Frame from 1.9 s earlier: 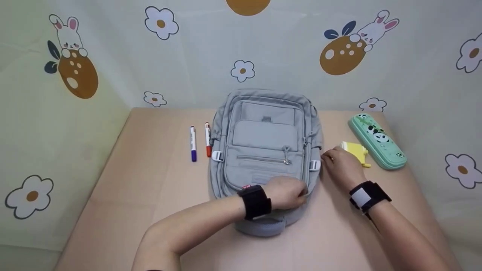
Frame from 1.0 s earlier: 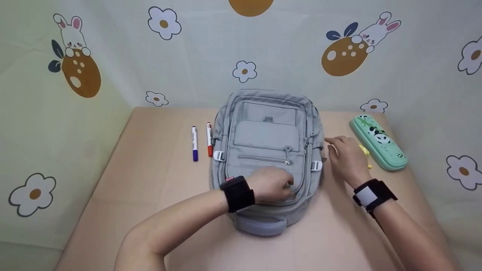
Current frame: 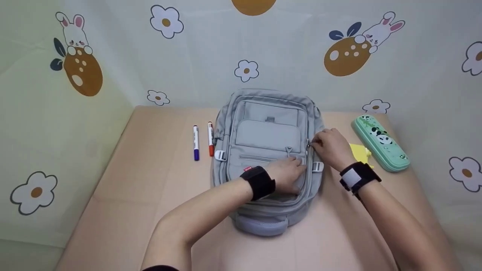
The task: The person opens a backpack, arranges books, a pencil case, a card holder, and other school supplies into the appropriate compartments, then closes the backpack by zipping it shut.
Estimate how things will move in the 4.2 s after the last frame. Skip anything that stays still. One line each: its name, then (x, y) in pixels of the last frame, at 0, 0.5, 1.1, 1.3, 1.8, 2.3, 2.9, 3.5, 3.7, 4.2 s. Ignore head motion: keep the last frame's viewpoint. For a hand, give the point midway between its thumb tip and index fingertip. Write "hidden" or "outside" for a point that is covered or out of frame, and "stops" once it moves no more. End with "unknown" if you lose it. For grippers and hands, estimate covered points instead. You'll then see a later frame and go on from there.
left hand: (300, 181) (300, 182) (300, 182) (299, 181) (294, 189) (273, 198) (271, 197) (269, 198) (269, 197) (251, 198)
right hand: (310, 146) (309, 148) (312, 158) (310, 166) (311, 168) (312, 168) (316, 172) (313, 189) stops

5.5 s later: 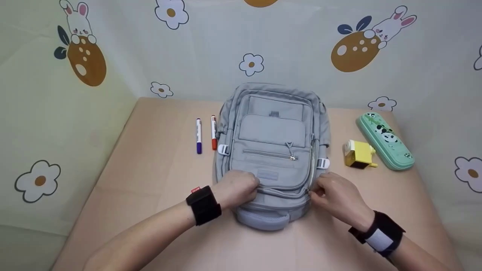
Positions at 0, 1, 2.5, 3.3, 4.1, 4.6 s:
left hand: (248, 193) (244, 194) (230, 186) (230, 187) (265, 208) (252, 201)
right hand: (312, 196) (299, 202) (261, 203) (295, 200) (295, 197) (295, 195)

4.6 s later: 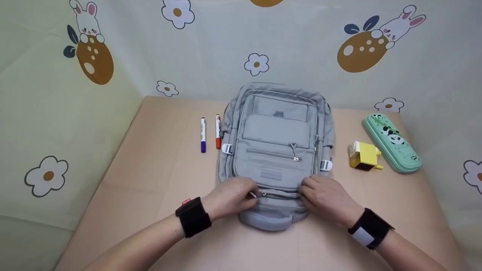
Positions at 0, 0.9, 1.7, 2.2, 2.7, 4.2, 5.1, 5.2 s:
left hand: (254, 201) (233, 190) (233, 194) (230, 191) (222, 173) (222, 173) (227, 145) (226, 146)
right hand: (298, 195) (300, 195) (266, 200) (268, 195) (270, 196) (240, 186) stops

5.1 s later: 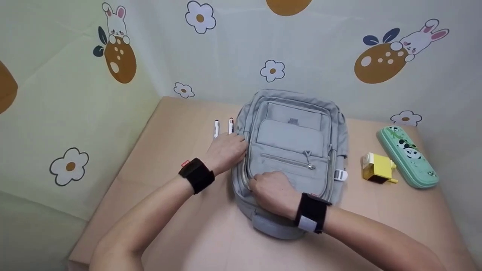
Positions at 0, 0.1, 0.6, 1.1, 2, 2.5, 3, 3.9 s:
left hand: (241, 149) (240, 149) (238, 151) (241, 140) (243, 133) (250, 176) (258, 179) (261, 147)
right hand: (253, 191) (253, 191) (244, 184) (247, 183) (265, 199) (305, 206) (313, 187) (325, 165)

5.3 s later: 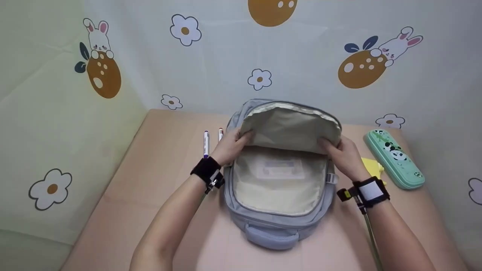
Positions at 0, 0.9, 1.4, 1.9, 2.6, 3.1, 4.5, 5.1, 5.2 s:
yellow crank pencil sharpener: (374, 168) (363, 169) (363, 171) (370, 162) (275, 174) (255, 165) (256, 156) (261, 158) (261, 158)
right hand: (318, 137) (361, 172) (360, 173) (364, 165) (271, 174) (251, 167) (258, 158) (278, 169) (300, 166)

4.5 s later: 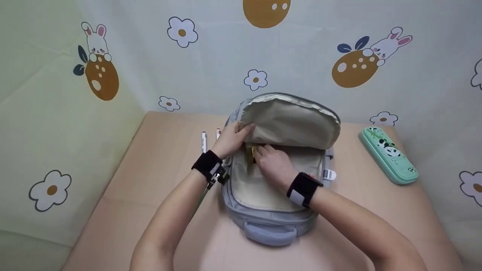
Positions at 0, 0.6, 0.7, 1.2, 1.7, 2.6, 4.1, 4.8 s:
green panda pencil case: (389, 155) (389, 155) (389, 155) (389, 155) (383, 148) (382, 148) (284, 168) (294, 169)
right hand: (255, 157) (274, 166) (296, 163) (364, 149) (382, 146) (384, 156) (302, 177) (304, 177)

